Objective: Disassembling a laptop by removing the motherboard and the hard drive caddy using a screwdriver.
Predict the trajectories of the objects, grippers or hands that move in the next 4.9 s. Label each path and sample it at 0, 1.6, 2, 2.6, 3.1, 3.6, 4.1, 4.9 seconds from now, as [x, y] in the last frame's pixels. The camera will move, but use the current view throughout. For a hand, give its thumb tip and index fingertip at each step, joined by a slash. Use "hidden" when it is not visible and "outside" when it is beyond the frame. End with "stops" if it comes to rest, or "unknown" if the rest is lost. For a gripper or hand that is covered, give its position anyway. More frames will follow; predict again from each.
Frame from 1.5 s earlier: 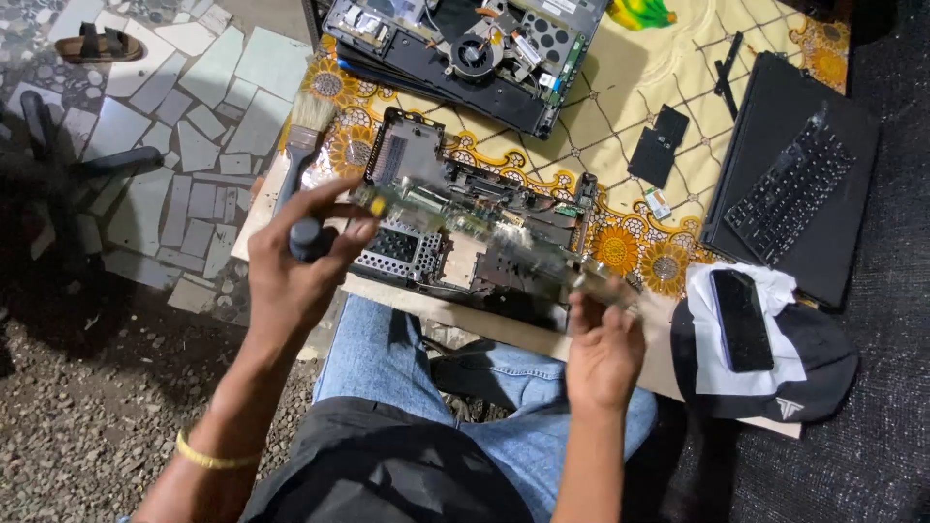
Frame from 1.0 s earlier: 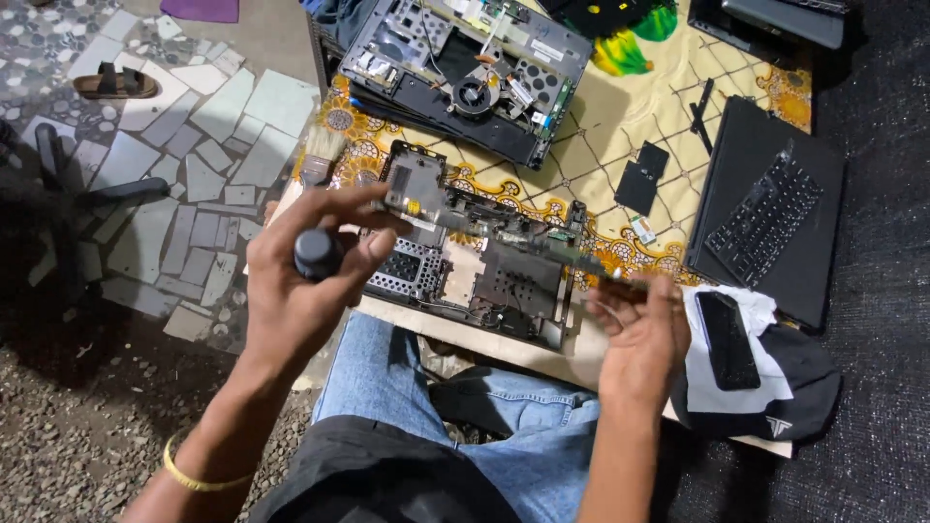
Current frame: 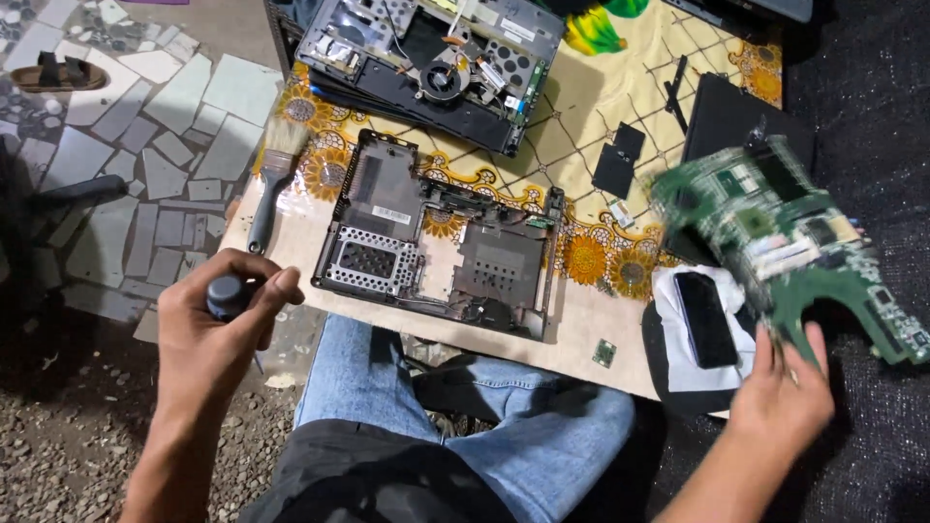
green laptop motherboard: [777, 247] [707, 212] stops
dark-handled screwdriver: [227, 296] [360, 413] [356, 408] [366, 405] [364, 407] [369, 398] [341, 307] [339, 317]
small black wired laptop speaker assembly: [488, 312] [488, 312] [488, 312] [494, 312] [498, 316] [489, 285] [470, 278] [498, 303]
left hand: [291, 283]/[283, 293] [423, 417]/[414, 400] [408, 415]/[411, 400] [408, 412]/[410, 404] [427, 414]/[414, 402] [428, 406]/[420, 392] [351, 313]/[354, 272] [363, 321]/[363, 267]

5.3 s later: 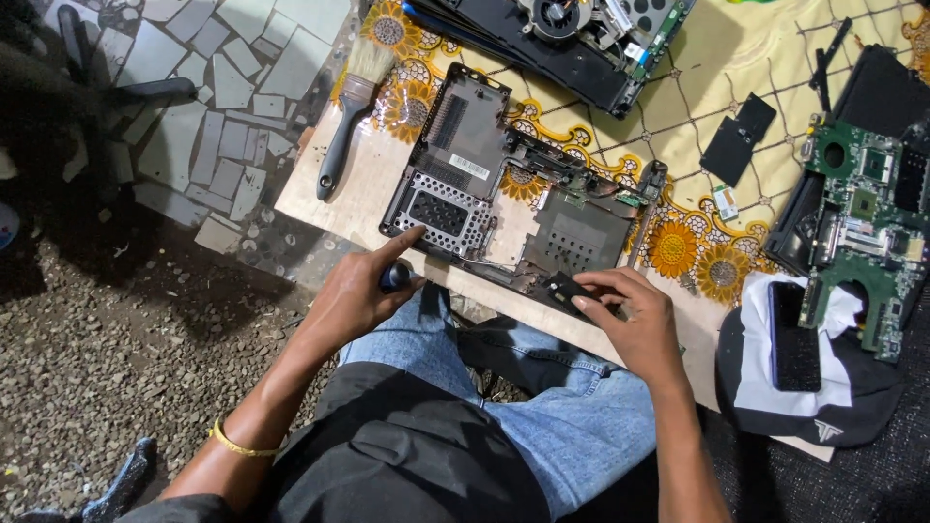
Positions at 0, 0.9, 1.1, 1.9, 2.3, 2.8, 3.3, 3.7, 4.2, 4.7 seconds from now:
dark-handled screwdriver: [394, 276] [393, 275] [391, 276] [392, 278] [249, 206] [333, 209] [327, 212] [371, 223] [340, 224] hidden
small black wired laptop speaker assembly: [570, 291] [565, 298] [565, 297] [559, 289] [558, 290] [554, 291] [549, 291] [547, 290] [555, 296] [555, 296]
left hand: [421, 286]/[427, 225] [420, 285]/[425, 225] [419, 285]/[425, 226] [420, 289]/[423, 221] [188, 157]/[288, 152] [327, 165]/[377, 180] [315, 167]/[366, 185] [370, 235]/[411, 181] [396, 242]/[301, 196] [468, 265]/[343, 236]
right hand: [576, 298]/[576, 278] [553, 308]/[566, 277] [557, 306]/[565, 277] [548, 302]/[561, 273] [569, 288]/[578, 272] [569, 282]/[576, 278] [566, 281]/[575, 281] [570, 281]/[577, 279] [596, 279]/[599, 273] [392, 265]/[413, 198]

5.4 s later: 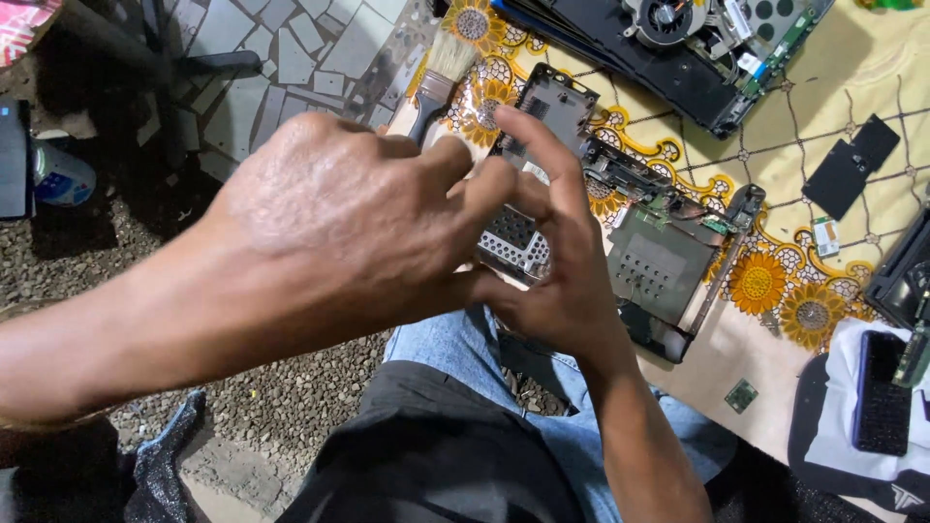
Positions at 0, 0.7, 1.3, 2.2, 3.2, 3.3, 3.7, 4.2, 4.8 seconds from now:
left hand: [490, 258]/[456, 171] [458, 235]/[450, 220] [471, 208]/[453, 179] [452, 218]/[528, 196] [422, 206]/[461, 169] [411, 205]/[459, 164] [422, 176]/[462, 155] [441, 234]/[420, 205] [489, 270]/[380, 268]
right hand: [433, 298]/[456, 182] [447, 277]/[514, 104] [428, 267]/[479, 128] [453, 255]/[465, 206] [445, 246]/[457, 198] [445, 240]/[452, 194] [446, 244]/[447, 203] [441, 299]/[463, 213] [455, 300]/[460, 217]

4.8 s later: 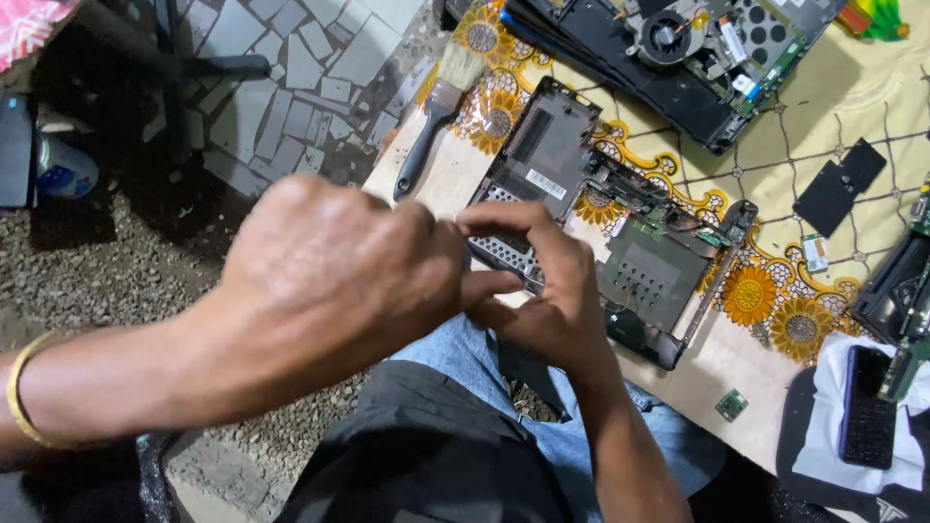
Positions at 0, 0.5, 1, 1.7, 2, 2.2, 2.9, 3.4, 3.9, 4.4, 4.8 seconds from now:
left hand: [495, 273]/[388, 268] [517, 256]/[404, 275] [479, 216]/[462, 196] [460, 237]/[470, 172] [473, 230]/[433, 222] [433, 242]/[460, 179] [499, 260]/[426, 231] [493, 241]/[431, 208] [423, 221]/[468, 186] [447, 242]/[457, 218] [445, 229]/[436, 219]
right hand: [460, 302]/[469, 221] [443, 288]/[475, 168] [453, 282]/[495, 156] [460, 279]/[489, 157] [457, 280]/[483, 156] [450, 283]/[481, 169] [449, 274]/[497, 139] [444, 270]/[462, 204] [451, 268]/[467, 209] [448, 290]/[456, 201] [432, 297]/[443, 183]

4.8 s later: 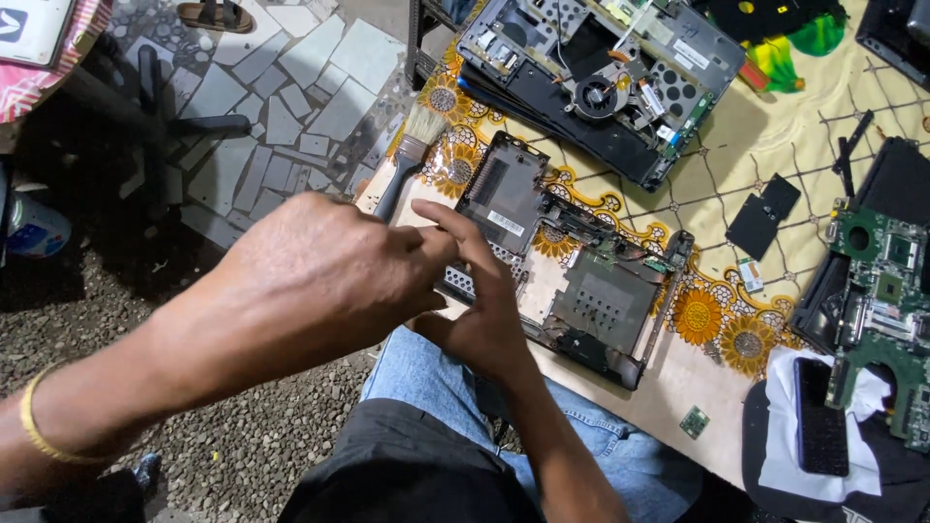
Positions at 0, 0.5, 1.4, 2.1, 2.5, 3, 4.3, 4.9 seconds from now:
dark-handled screwdriver: hidden hidden [391, 258] [414, 265] [409, 264] [398, 277] [401, 275] [415, 256]
left hand: [414, 260]/[405, 253] [435, 301]/[409, 265] [427, 267]/[352, 247] [444, 292]/[441, 205] [443, 287]/[411, 234] [388, 272]/[454, 244] [436, 300]/[370, 253] [404, 264]/[421, 250]
right hand: [404, 324]/[411, 221] [399, 265]/[407, 243] [386, 294]/[416, 239] [389, 298]/[409, 229] [396, 295]/[416, 237] [391, 284]/[411, 237] [389, 299]/[420, 222] [429, 302]/[434, 242]

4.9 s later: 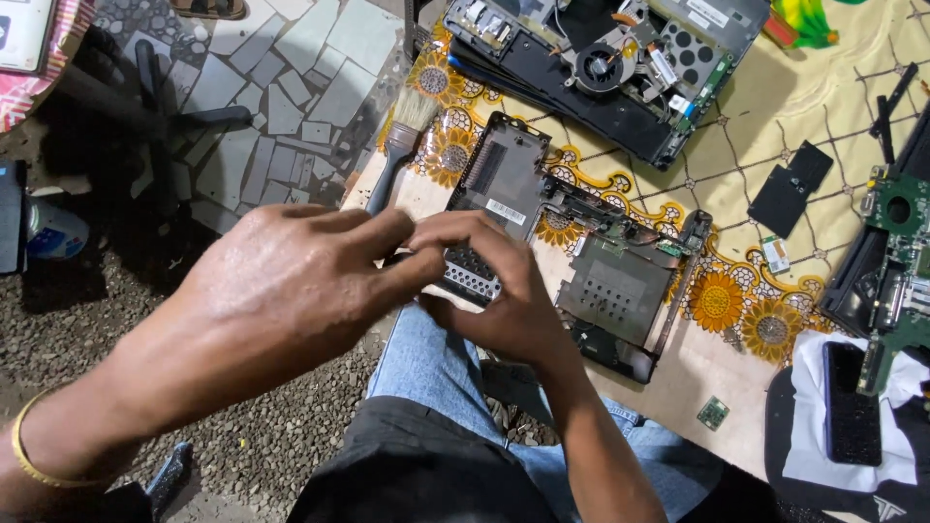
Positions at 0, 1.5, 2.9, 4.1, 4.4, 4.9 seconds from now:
dark-handled screwdriver: [395, 261] [388, 258] [282, 246] [414, 375] stops
small black wired laptop speaker assembly: [599, 344] [599, 344] [599, 344] [857, 261] [895, 118] [737, 139]
left hand: [384, 270]/[400, 255] [408, 271]/[353, 244] [317, 246]/[263, 214] [452, 360]/[423, 370] [444, 358]/[419, 368] [447, 346]/[422, 359]
right hand: [413, 309]/[413, 247] [453, 265]/[450, 251] [492, 290]/[496, 283] [917, 225]/outside outside [726, 143]/[740, 137]

